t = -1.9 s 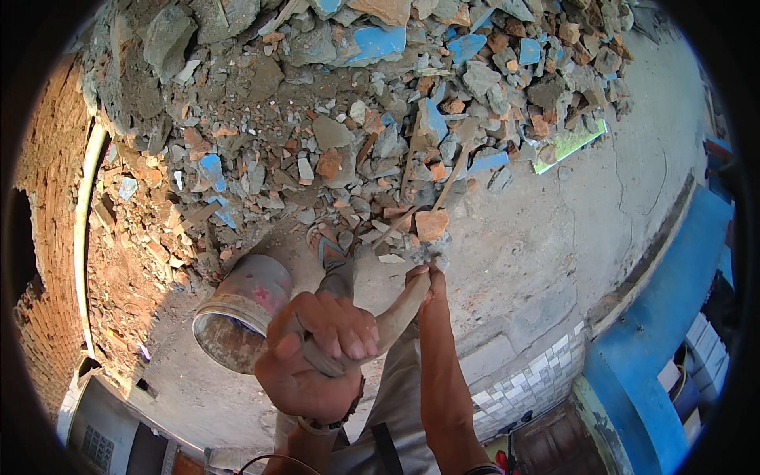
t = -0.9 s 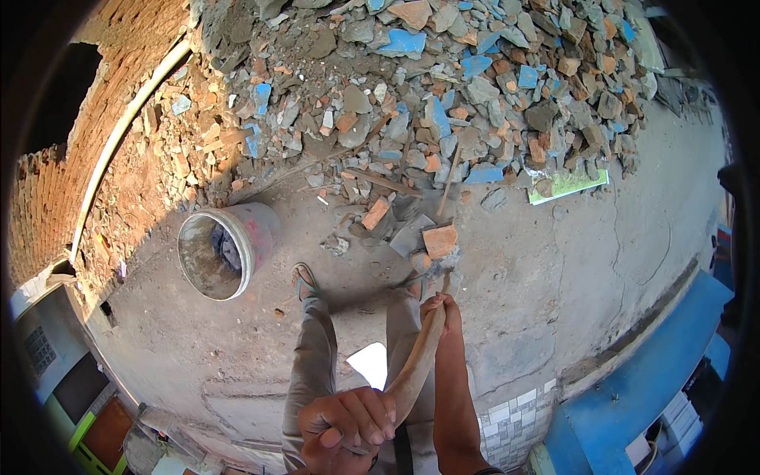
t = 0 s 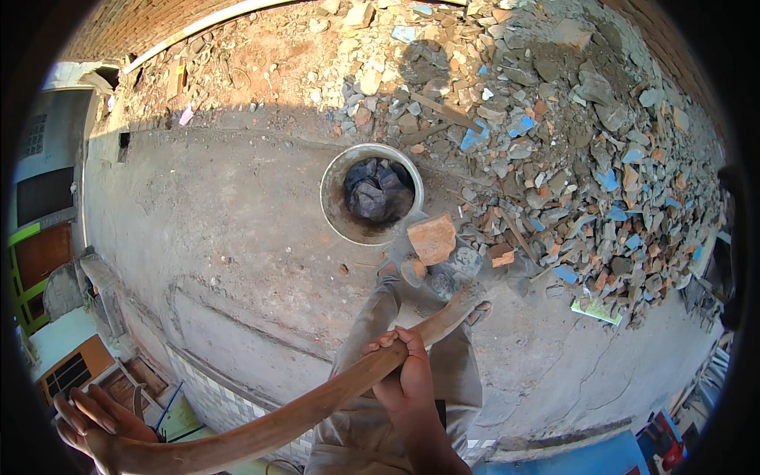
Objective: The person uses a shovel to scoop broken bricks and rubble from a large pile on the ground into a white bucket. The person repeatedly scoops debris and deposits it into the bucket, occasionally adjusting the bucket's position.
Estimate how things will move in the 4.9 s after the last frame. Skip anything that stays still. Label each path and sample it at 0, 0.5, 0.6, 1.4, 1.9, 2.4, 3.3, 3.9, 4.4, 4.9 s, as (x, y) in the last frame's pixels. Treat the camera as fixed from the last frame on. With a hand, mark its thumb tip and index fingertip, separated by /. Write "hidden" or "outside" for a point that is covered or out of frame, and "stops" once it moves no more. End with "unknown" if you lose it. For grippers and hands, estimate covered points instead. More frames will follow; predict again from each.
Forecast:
wooden-handled shovel: (356, 378) (479, 349) (503, 352) (548, 319) (510, 298) (510, 335) (481, 341) (545, 331) (557, 297) (499, 279)
left hand: (77, 435)/(69, 404) (364, 292)/(367, 297) (421, 304)/(423, 306) (532, 325)/(524, 311) (519, 328)/(505, 311) (482, 427)/(489, 390) (316, 361)/(327, 344) (511, 335)/(513, 325) (536, 300)/(536, 289) (506, 313)/(493, 295)
right hand: (404, 330)/(404, 338) (521, 346)/(517, 350) (534, 350)/(530, 353) (562, 308)/(562, 311) (509, 267)/(509, 270) (511, 302)/(513, 305) (502, 322)/(499, 326) (562, 321)/(560, 323) (570, 291)/(569, 292) (494, 259)/(496, 264)

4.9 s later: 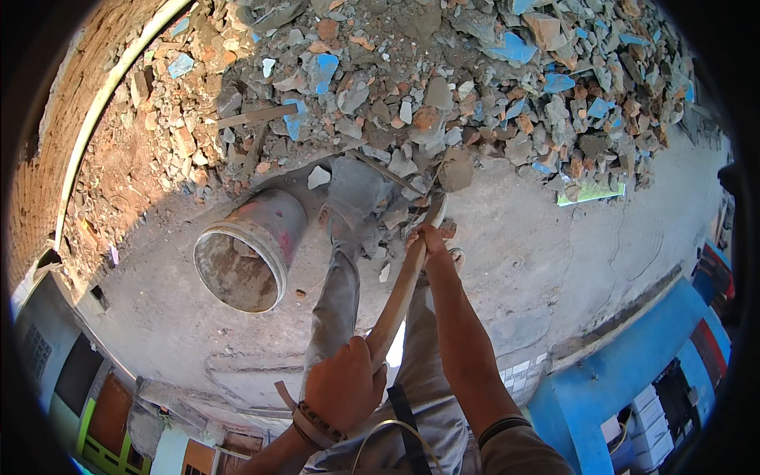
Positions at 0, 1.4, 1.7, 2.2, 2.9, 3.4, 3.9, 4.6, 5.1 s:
wooden-handled shovel: (407, 279) (233, 376) (291, 383) (274, 330) (259, 352) (278, 332) (316, 354) (366, 382) (412, 386)
left hand: (386, 373)/(361, 358) (212, 469)/(207, 465) (234, 457)/(231, 452) (288, 428)/(285, 424) (325, 457)/(319, 451) (324, 443)/(320, 439) (327, 448)/(322, 443) (204, 257)/(198, 245) (225, 296)/(218, 282)
right hand: (417, 225)/(420, 231) (214, 380)/(220, 382) (236, 414)/(240, 413) (229, 370)/(235, 367) (232, 365)/(235, 361) (263, 336)/(267, 338) (265, 401)/(266, 396) (364, 343)/(369, 346) (412, 355)/(414, 357)

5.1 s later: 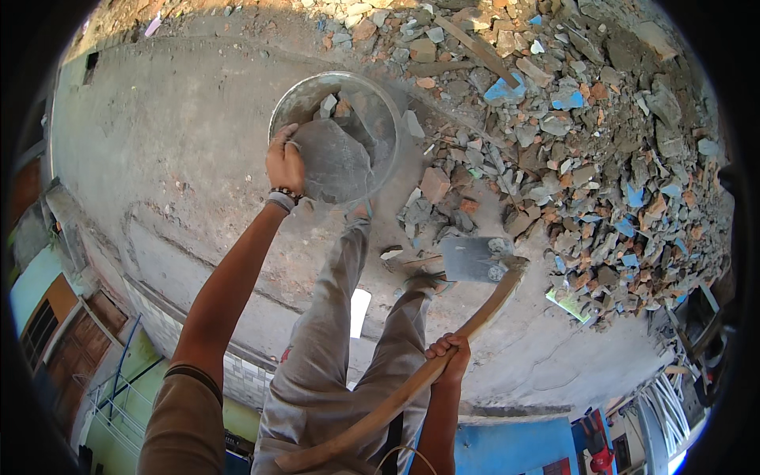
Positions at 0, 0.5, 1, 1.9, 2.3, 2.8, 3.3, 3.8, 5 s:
wooden-handled shovel: (433, 366) (468, 326) (433, 350) (433, 284) (468, 247) (478, 266) (325, 379) (378, 352) (434, 196)
left hand: (294, 146)/(297, 127) (345, 120)/(339, 108) (304, 330)/(334, 286) (450, 277)/(440, 267) (521, 281)/(507, 246) (545, 355)/(514, 326) (98, 458)/(66, 409) (99, 400)/(108, 384) (435, 244)/(412, 201)
right hand: (453, 336)/(451, 339) (443, 345)/(440, 342) (454, 320)/(450, 320) (427, 268)/(429, 274) (463, 214)/(464, 220) (483, 211)/(483, 219) (415, 289)/(412, 305) (442, 299)/(436, 309) (452, 165)/(454, 169)

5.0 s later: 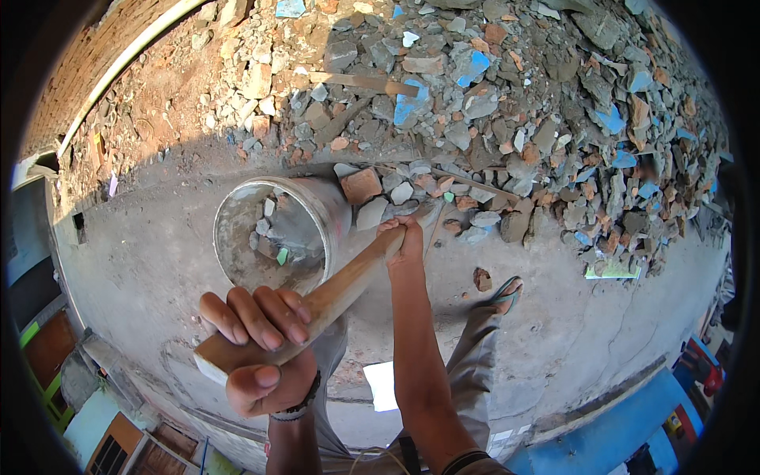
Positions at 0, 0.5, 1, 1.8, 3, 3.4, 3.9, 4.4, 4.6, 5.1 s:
wooden-handled shovel: (356, 273) (361, 408) (215, 421) (387, 365) (285, 444) (235, 442) (481, 390) (528, 259) (533, 262) (498, 394)
left hand: (270, 370)/(236, 333) outside unknown
right hand: (398, 214)/(402, 217) (430, 279)/(429, 283) (183, 422)/(194, 421) (405, 340)/(403, 342) (350, 346)/(344, 359) (239, 417)/(234, 425) (466, 355)/(466, 358) (491, 260)/(492, 263) (487, 232)/(490, 238) (478, 285)/(480, 294)

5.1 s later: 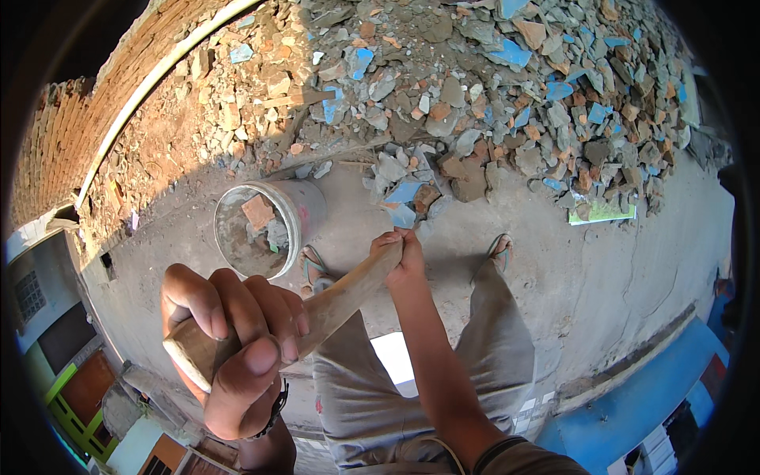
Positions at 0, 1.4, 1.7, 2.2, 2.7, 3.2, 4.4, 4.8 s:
wooden-handled shovel: (356, 285) (441, 261) (471, 162) (421, 266) (184, 392) (393, 312) (254, 313) (251, 315)
left hand: (266, 356)/(211, 320) (480, 203)/(471, 194) (544, 130)/(539, 116) (396, 359)/(335, 309) unknown
right hand: (398, 228)/(400, 235) (437, 273)/(438, 275) (456, 186)/(458, 187) (448, 227)/(449, 235) (235, 342)/(241, 356) (425, 281)/(428, 286) (267, 269)/(269, 278) (225, 313)/(229, 324)

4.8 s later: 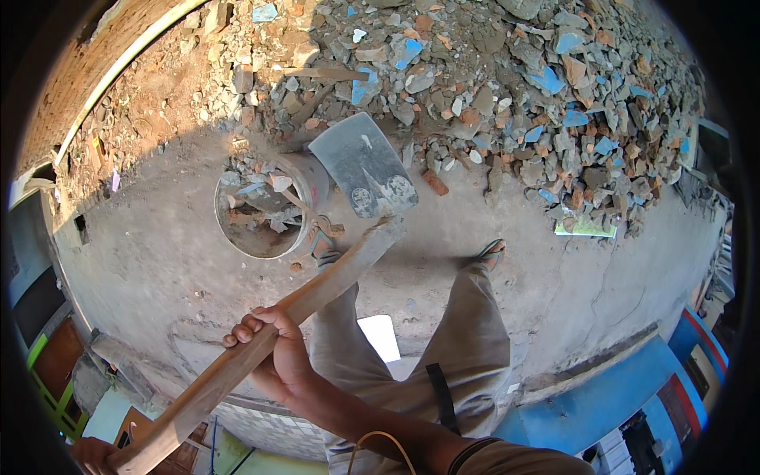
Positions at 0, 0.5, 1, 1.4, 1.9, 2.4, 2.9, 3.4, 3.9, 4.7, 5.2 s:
wooden-handled shovel: (291, 311) (431, 263) (462, 191) (402, 252) (281, 348) (343, 227) (403, 142) (343, 242) (250, 327) (404, 173) (348, 230)
right hand: (262, 309)/(264, 320) (430, 261)/(432, 263) (437, 181)/(440, 184) (411, 212)/(415, 222) (291, 318)/(293, 329) (358, 238)/(359, 237) (410, 162)/(410, 157) (386, 205)/(388, 213) (227, 323)/(233, 331) (413, 197)/(416, 198) (372, 200)/(376, 208)

